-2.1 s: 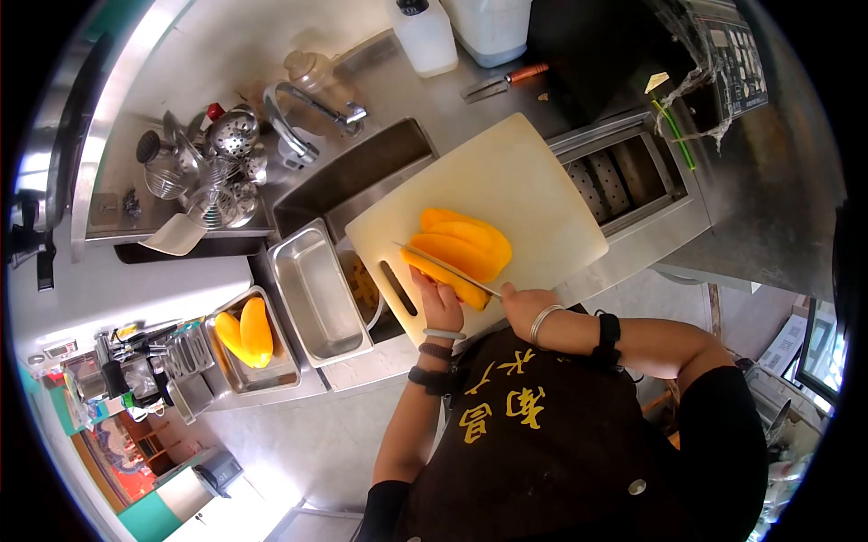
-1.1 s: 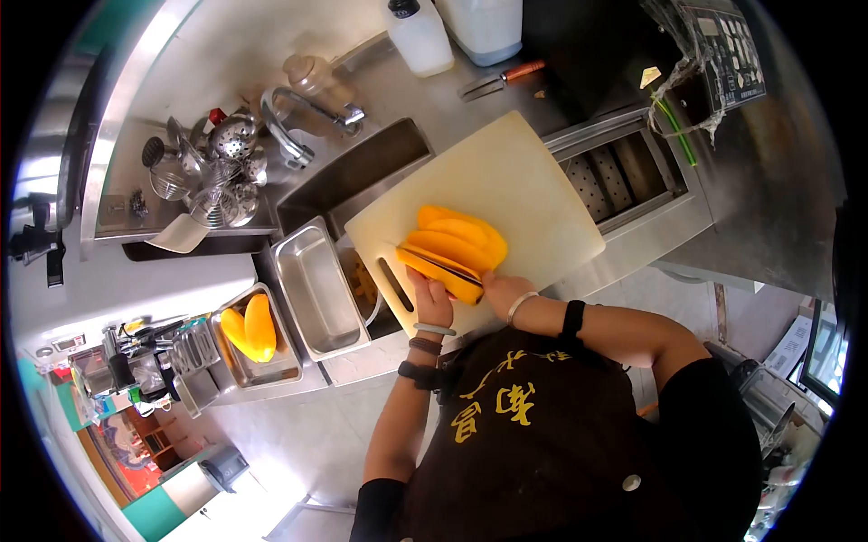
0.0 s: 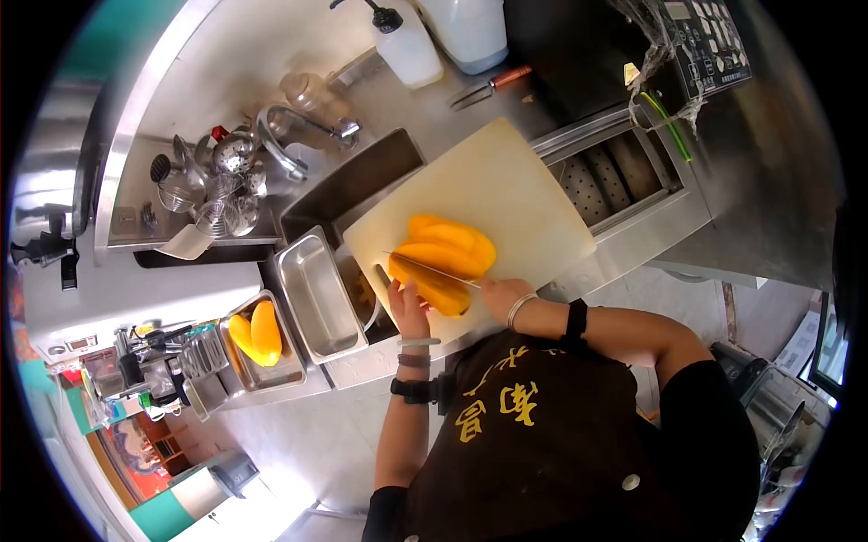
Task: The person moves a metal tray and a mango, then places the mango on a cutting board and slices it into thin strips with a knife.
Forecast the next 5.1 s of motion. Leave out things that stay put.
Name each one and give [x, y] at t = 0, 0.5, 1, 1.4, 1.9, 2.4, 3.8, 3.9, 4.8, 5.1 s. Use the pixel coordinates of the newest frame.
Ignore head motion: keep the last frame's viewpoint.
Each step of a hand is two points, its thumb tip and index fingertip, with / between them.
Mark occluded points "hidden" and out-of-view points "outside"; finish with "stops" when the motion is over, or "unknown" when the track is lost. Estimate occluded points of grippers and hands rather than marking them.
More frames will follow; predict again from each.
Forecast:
peeled mango: [430, 287] [422, 290] [403, 321] [419, 318] [418, 319] [415, 310] [408, 303] [411, 303] [423, 285] [426, 288]
long kitchen knife: [438, 272] [434, 271] [437, 270] [417, 309] [420, 325] [413, 305] [391, 310] [395, 310] [419, 289] [423, 276]
left hand: [410, 281]/[407, 272] [430, 288]/[420, 279] [397, 326]/[409, 312] [399, 317]/[421, 307] [399, 313]/[422, 307] [399, 304]/[421, 296] [406, 317]/[394, 309] [411, 315]/[398, 308] [431, 294]/[406, 279] [436, 290]/[413, 275]
right hand: [489, 292]/[492, 287] [486, 289]/[488, 282] [479, 284]/[484, 280] [496, 320]/[497, 307] [495, 330]/[494, 320] [484, 311]/[483, 301] [451, 329]/[464, 320] [456, 332]/[469, 323] [480, 318]/[484, 310] [482, 305]/[484, 299]

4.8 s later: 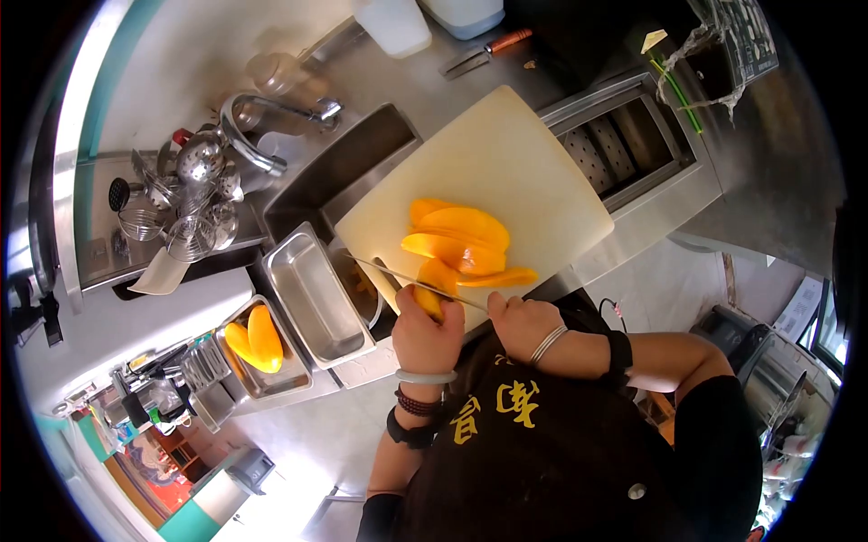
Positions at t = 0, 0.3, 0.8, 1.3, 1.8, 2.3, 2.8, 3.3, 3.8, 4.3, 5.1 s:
peeled mango: [435, 287] [440, 291] [436, 292] [416, 309] [428, 303] [422, 302] [417, 302] [416, 323] [415, 321] [417, 318] [424, 319]
long kitchen knife: [430, 289] [432, 272] [442, 264] [440, 270] [422, 291] [423, 293] [449, 267] [419, 324] [418, 312] [448, 276] [432, 329]
left hand: [446, 298]/[416, 282] [452, 293]/[423, 277] [438, 300]/[413, 281] [410, 329]/[390, 306] [440, 319]/[409, 303] unknown
right hand: [501, 316]/[504, 307] [500, 299]/[501, 292] [496, 287]/[498, 280] [488, 291]/[494, 283] [497, 330]/[497, 311] [494, 329]/[495, 313] [511, 302]/[508, 293] [496, 349]/[498, 329] [492, 329]/[495, 320] [509, 293]/[509, 286] [507, 332]/[505, 321]

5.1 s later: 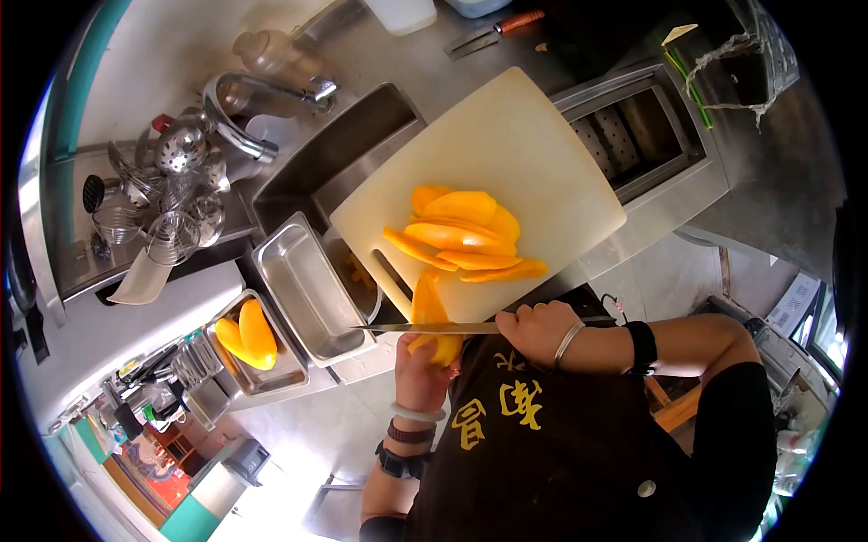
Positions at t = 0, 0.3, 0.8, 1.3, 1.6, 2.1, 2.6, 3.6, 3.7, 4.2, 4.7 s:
long kitchen knife: [439, 328] [462, 279] [449, 280] [451, 272] [450, 278] [431, 311] [446, 277] [432, 319] [434, 311] [435, 295] [457, 272]
left hand: [428, 340]/[428, 327] [419, 338]/[422, 325] [397, 325]/[426, 314] [447, 310]/[422, 288] [444, 327]/[421, 311] [435, 316]/[404, 309] [432, 315]/[403, 306] [412, 330]/[404, 328] [408, 330]/[404, 327] [407, 328]/[421, 324] [425, 337]/[406, 331]
right hand: [519, 330]/[517, 319] [535, 288]/[531, 279] [518, 299]/[515, 289] [518, 292]/[515, 283] [504, 300]/[515, 292] [509, 340]/[508, 325] [505, 290]/[507, 286] [509, 323]/[508, 312] [510, 314]/[508, 303] [517, 307]/[516, 297] [525, 295]/[520, 284]

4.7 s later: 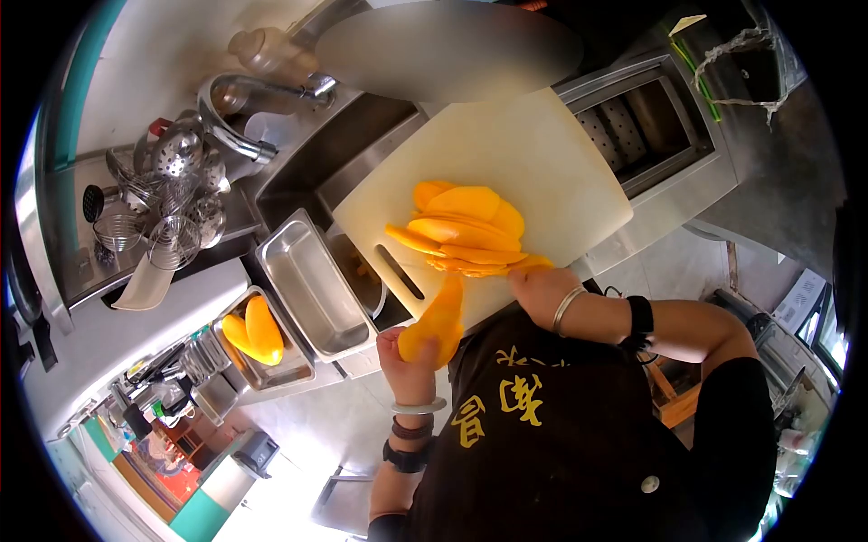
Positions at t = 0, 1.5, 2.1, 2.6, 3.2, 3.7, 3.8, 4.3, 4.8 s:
peeled mango: [437, 324] [406, 311] [421, 321] [437, 318] [443, 309] [431, 316] [431, 317] [431, 307] [426, 301]
long kitchen knife: [461, 268] [434, 275] [447, 274] [434, 303] [441, 284] [449, 268] [446, 272] [429, 297] [428, 290]
left hand: [428, 335]/[410, 328] [415, 327]/[399, 314] [415, 326]/[412, 321] [436, 336]/[431, 332] [440, 333]/[437, 338] [420, 343]/[415, 334] [422, 345]/[409, 326] [425, 328]/[415, 305] [416, 319]/[408, 301]
right hand: [529, 291]/[524, 281] [497, 293]/[506, 284] [505, 295]/[515, 285] [514, 320]/[514, 307] [509, 294]/[509, 284] [502, 286]/[506, 275] [502, 292]/[505, 281] [508, 316]/[504, 303] [492, 299]/[495, 291]

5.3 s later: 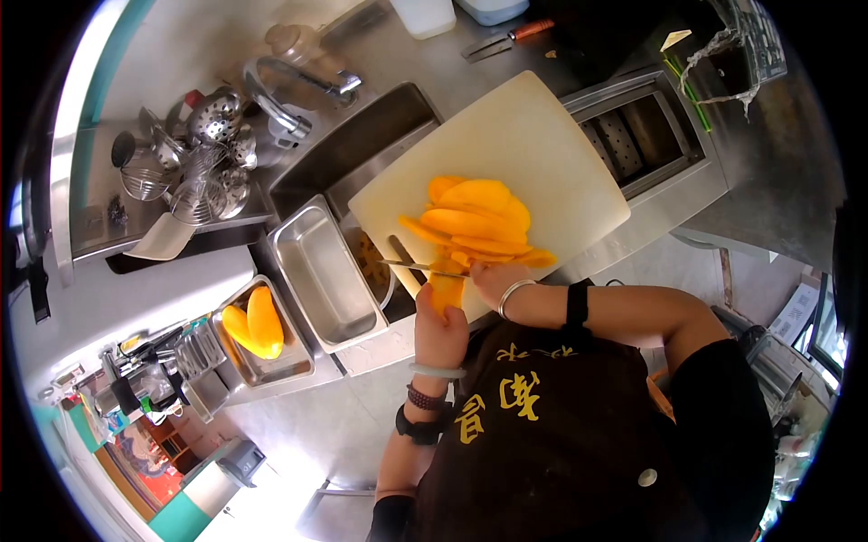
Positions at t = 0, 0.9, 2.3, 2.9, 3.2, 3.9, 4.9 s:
peeled mango: [446, 286] [442, 290] [442, 298] [405, 290] [405, 253] [417, 250] [423, 252]
long kitchen knife: [434, 270] [437, 260] [454, 242] [453, 257] [464, 276] [469, 281] [470, 279]
left hand: [449, 305]/[429, 282] [444, 305]/[420, 282] [452, 315]/[429, 299] [418, 309]/[411, 295] [422, 263]/[412, 254] [430, 263]/[416, 249] [443, 267]/[427, 255]
right hand: [481, 276]/[483, 272] [499, 278]/[502, 271] [497, 265]/[504, 259] [491, 292]/[502, 289] [501, 319]/[513, 316] [501, 321]/[514, 318] [503, 314]/[516, 311]

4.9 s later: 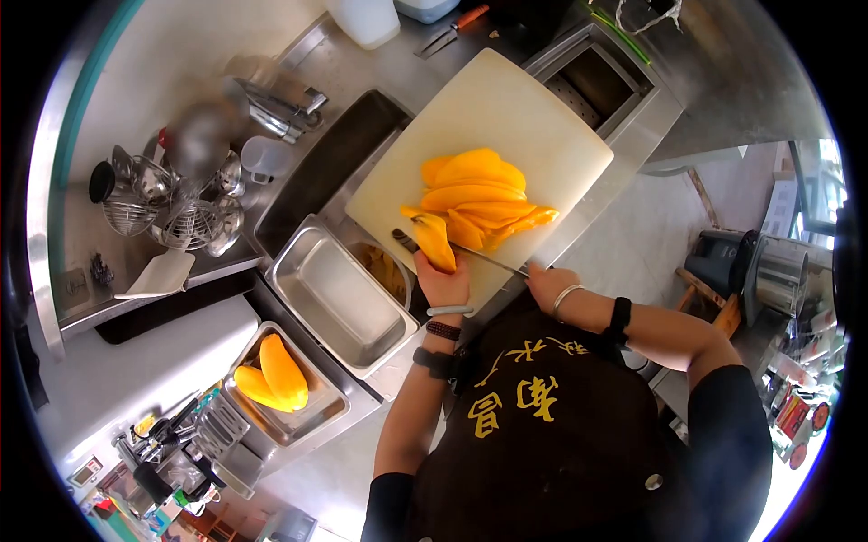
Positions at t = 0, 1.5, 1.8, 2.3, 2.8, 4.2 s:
peeled mango: [433, 241] [423, 279] [469, 283] [460, 269] [457, 273] [461, 259]
long kitchen knife: [484, 257] [469, 230] [474, 244] [474, 259] [471, 248] [471, 263]
left hand: [456, 250]/[437, 243] [448, 290]/[448, 267] [481, 296]/[491, 276] [465, 273]/[487, 260] [460, 265]/[481, 255] [480, 278]/[478, 282]
right hand: [527, 280]/[537, 273] [520, 241]/[528, 237] [529, 247]/[537, 240] [540, 256]/[537, 247] [519, 247]/[524, 239] [534, 261]/[534, 252]

